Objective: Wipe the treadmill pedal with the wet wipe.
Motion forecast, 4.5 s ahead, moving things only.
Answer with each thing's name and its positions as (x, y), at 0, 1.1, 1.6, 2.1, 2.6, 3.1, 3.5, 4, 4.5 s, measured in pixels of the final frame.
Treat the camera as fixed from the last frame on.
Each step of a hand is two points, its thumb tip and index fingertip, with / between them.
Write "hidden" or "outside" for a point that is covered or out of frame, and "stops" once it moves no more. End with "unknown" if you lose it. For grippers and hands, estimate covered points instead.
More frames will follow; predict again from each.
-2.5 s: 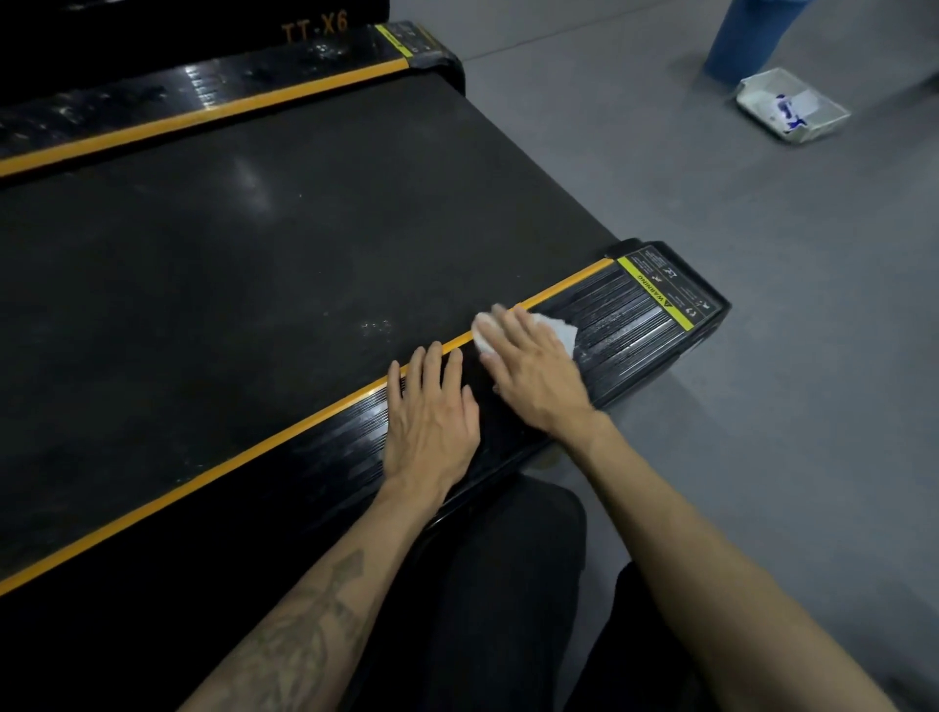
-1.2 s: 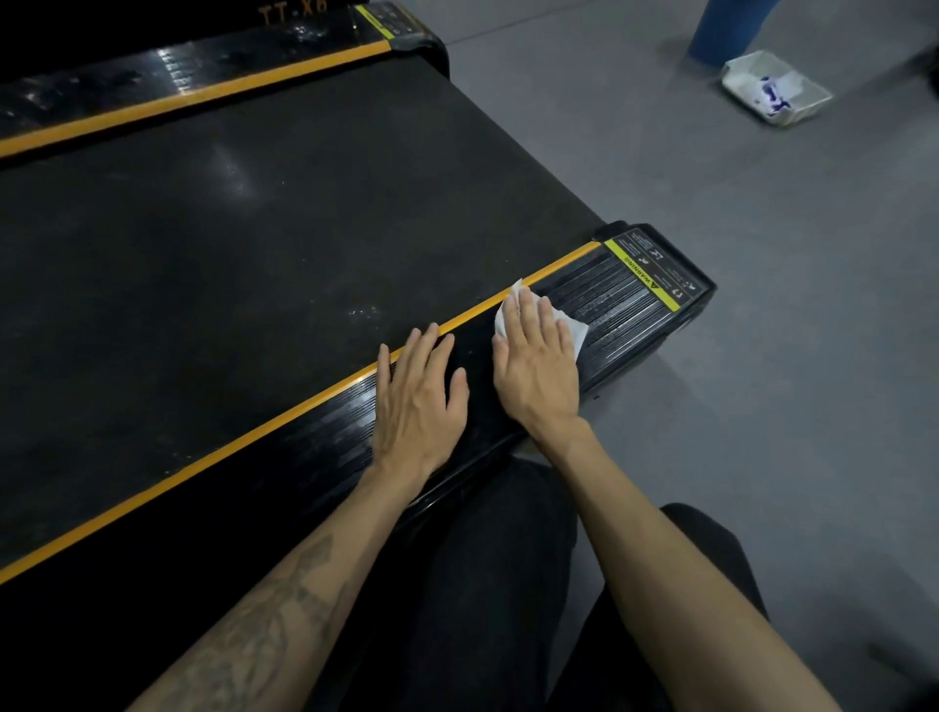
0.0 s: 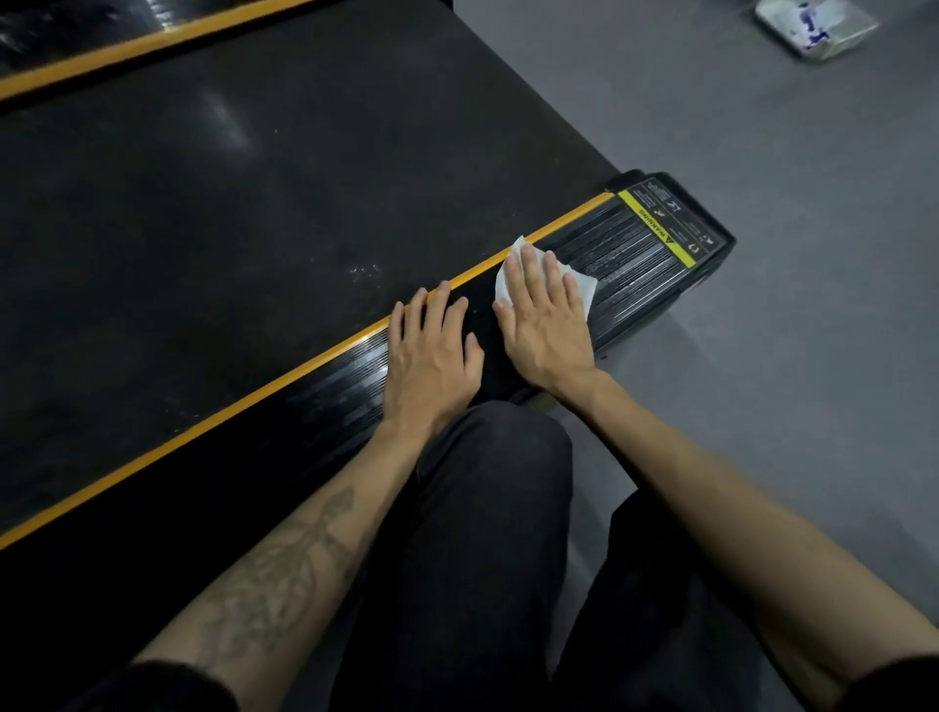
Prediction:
white wet wipe: (546, 283) (536, 290) (543, 298) (524, 292) (550, 296) (540, 302) (536, 297) (528, 294) (566, 281)
left hand: (468, 336)/(455, 300) (465, 332)/(456, 301) (464, 333)/(456, 304) (454, 329)/(454, 303) (455, 330)/(454, 299) (454, 332)/(453, 300) (452, 329)/(453, 301) (439, 329)/(443, 297) (449, 331)/(448, 298)
right hand: (503, 299)/(519, 256) (496, 318)/(502, 268) (495, 310)/(522, 267) (478, 308)/(490, 265) (508, 311)/(525, 268) (493, 307)/(519, 269) (490, 309)/(510, 269) (473, 311)/(495, 268) (516, 286)/(541, 246)

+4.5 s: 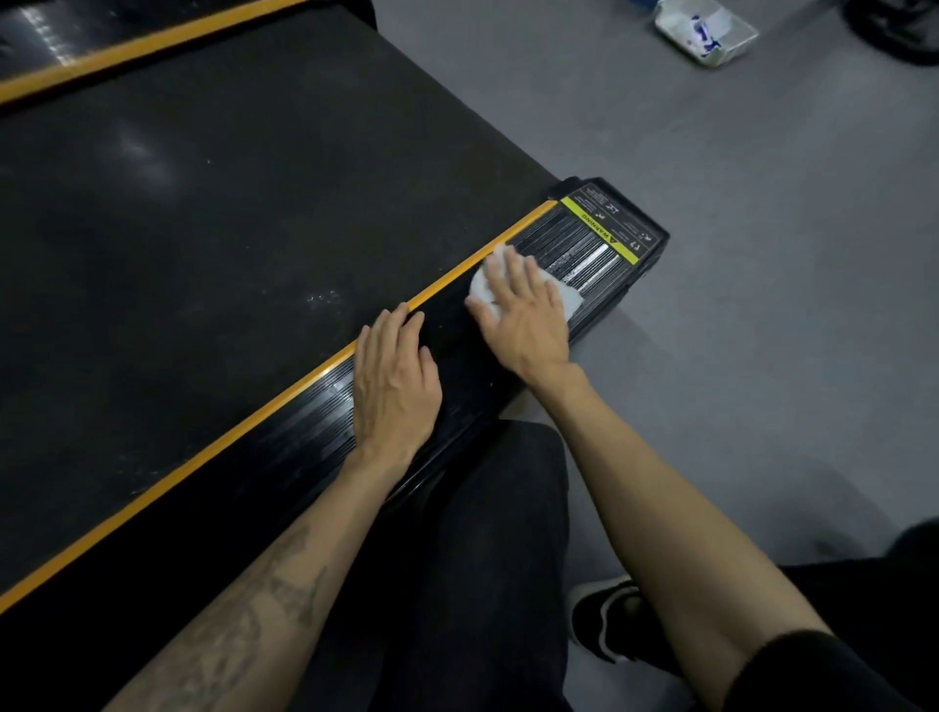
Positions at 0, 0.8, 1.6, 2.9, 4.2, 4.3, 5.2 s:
white wet wipe: (524, 288) (538, 316) (532, 322) (584, 281) (532, 252) (544, 241) (531, 258)
left hand: (417, 349)/(412, 316) (423, 350)/(416, 323) (471, 318)/(451, 286) (478, 300)/(450, 270) (475, 297)/(447, 272) stops
right hand: (477, 297)/(496, 257) (501, 333)/(512, 292) (499, 347)/(505, 303) (551, 299)/(557, 261) (515, 284)/(484, 246) (513, 268)/(502, 231) (513, 293)/(480, 255)

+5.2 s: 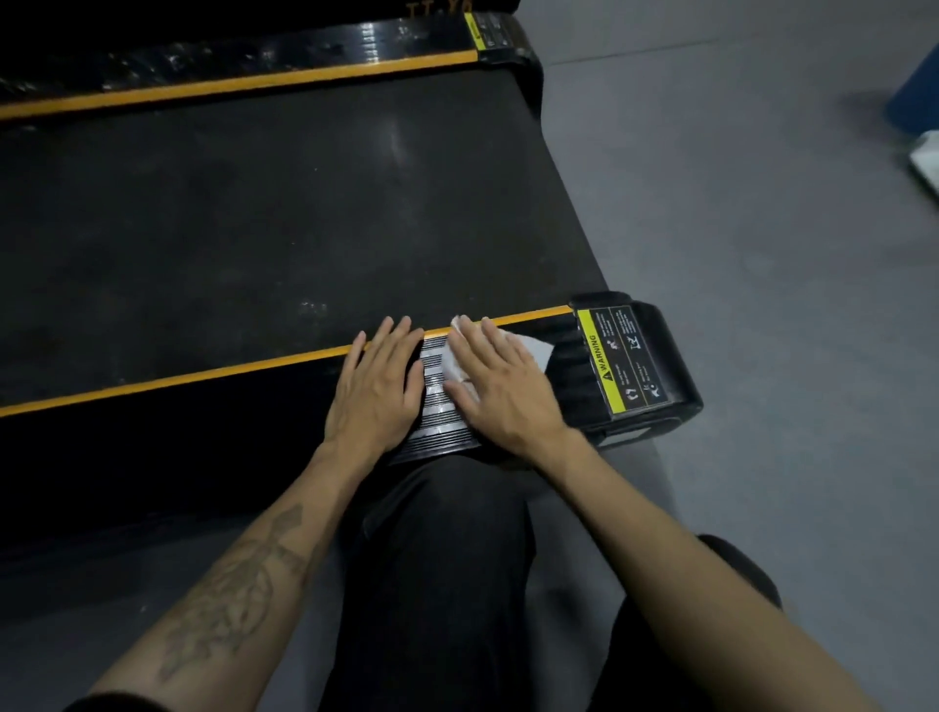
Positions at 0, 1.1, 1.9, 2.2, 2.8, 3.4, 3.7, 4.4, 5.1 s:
white wet wipe: (497, 355) (556, 337) (548, 331) (550, 341) (556, 356) (539, 379) (535, 394) (547, 410) (607, 395)
left hand: (416, 362)/(415, 330) (460, 355)/(453, 321) (464, 354)/(453, 322) (464, 355)/(452, 321) (465, 354)/(452, 320) (468, 359)/(451, 319) (482, 375)/(473, 329) (479, 372)/(473, 330) (552, 348)/(549, 309)
right hand: (448, 381)/(456, 331) (509, 359)/(527, 330) (510, 357)/(526, 309) (518, 366)/(528, 325) (526, 385)/(533, 341) (501, 414)/(511, 365) (501, 429)/(507, 381) (522, 445)/(521, 398) (569, 419)/(583, 373)

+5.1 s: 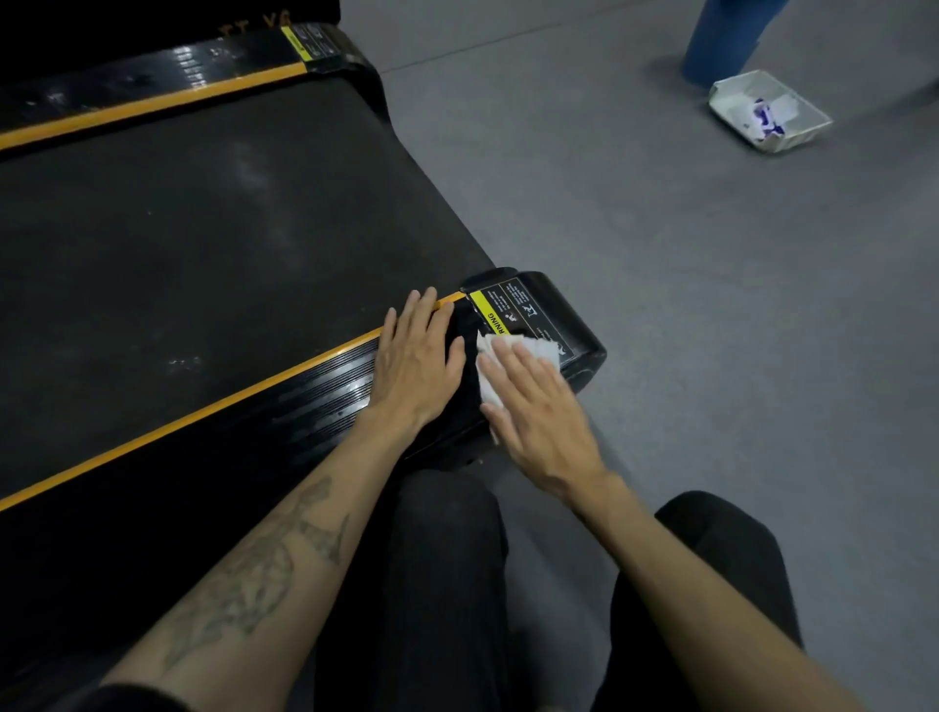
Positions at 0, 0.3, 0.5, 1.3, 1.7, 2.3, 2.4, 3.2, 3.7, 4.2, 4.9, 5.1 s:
white wet wipe: (518, 366) (528, 359) (562, 353) (516, 336) (517, 320) (497, 302) (505, 289) (514, 283) (508, 270) (541, 300) (574, 332) (560, 313)
left hand: (454, 336)/(441, 298) (452, 334)/(436, 298) (451, 334)/(432, 300) (452, 332)/(435, 300) (451, 334)/(434, 301) (451, 333)/(434, 304) (452, 334)/(435, 305) (452, 334)/(435, 304) (454, 332)/(437, 303) (454, 333)/(437, 302) (476, 343)/(457, 305) (479, 347)/(465, 310)
right hand: (489, 399)/(491, 352) (498, 394)/(504, 345) (527, 370)/(539, 328) (477, 365)/(491, 321) (484, 345)/(493, 302) (466, 325)/(468, 291) (479, 302)/(478, 280) (477, 292)/(488, 287) (494, 278)/(502, 268) (497, 311)/(523, 288) (537, 340)/(556, 313) (552, 332)/(558, 307)

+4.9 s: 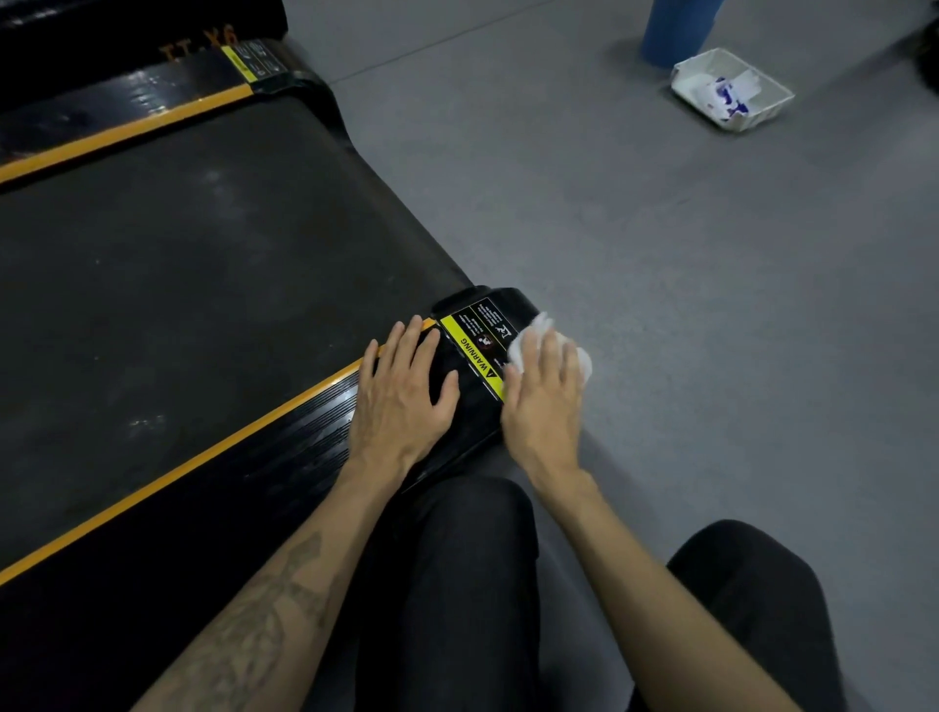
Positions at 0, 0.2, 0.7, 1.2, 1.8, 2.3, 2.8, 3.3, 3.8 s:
white wet wipe: (550, 351) (534, 331) (538, 360) (539, 360) (710, 212) hidden hidden hidden outside
left hand: (450, 374)/(429, 333) (453, 376)/(437, 337) (450, 378)/(440, 339) (458, 376)/(439, 337) (594, 252)/(542, 164) unknown
right hand: (513, 363)/(530, 331) (527, 353)/(532, 324) (511, 377)/(507, 343) (515, 377)/(513, 340) (721, 213)/(693, 179) unknown

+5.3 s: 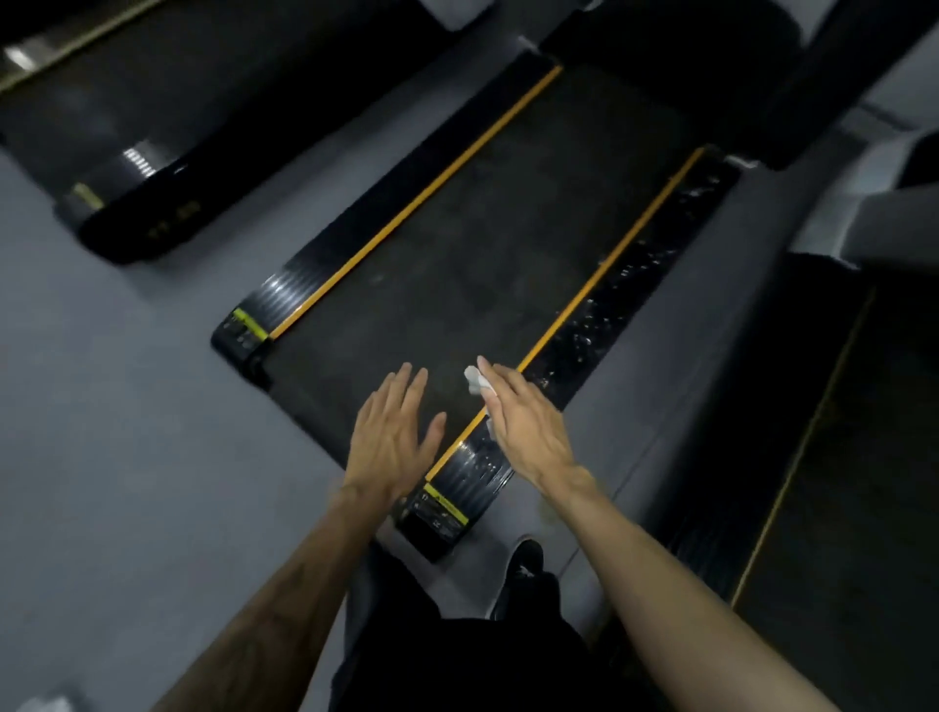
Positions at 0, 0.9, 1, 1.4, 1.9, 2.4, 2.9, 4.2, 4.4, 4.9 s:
white wet wipe: (480, 383) (420, 463) (425, 475) (446, 501) (450, 509) (450, 520) (434, 534) (413, 533) (409, 524) (418, 529)
left hand: (441, 414)/(419, 378) (416, 533)/(379, 519) (424, 531)/(392, 518) (440, 531)/(417, 530) (441, 534)/(416, 529) (422, 551)/(412, 540) (416, 570)/(404, 563) (412, 568)/(404, 562) (412, 569)/(403, 563) (419, 560)/(407, 555)
right hand: (486, 389)/(481, 362) (432, 470)/(413, 454) (435, 479)/(416, 466) (456, 529)/(440, 514) (461, 547)/(441, 521) (470, 555)/(441, 536) (452, 565)/(429, 553) (422, 568)/(409, 558) (410, 549)/(393, 538) (422, 556)/(403, 534)

